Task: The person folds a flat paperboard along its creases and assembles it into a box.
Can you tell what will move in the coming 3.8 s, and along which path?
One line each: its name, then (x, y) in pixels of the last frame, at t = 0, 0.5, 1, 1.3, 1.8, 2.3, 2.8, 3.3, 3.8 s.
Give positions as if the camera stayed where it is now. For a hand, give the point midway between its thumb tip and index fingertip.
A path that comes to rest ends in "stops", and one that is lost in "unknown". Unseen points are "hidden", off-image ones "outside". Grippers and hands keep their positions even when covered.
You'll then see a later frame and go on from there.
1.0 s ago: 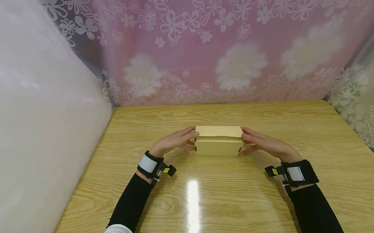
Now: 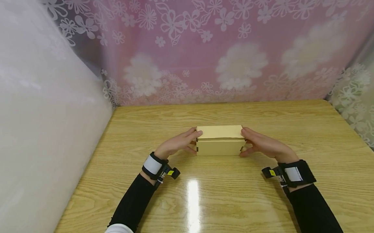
left hand: (201, 130) (202, 130) (201, 131) (201, 131) (202, 138) (201, 134) (202, 137) (204, 138) unknown
right hand: (244, 129) (243, 130) (244, 131) (244, 131) (243, 131) (244, 133) (239, 138) (237, 142) unknown

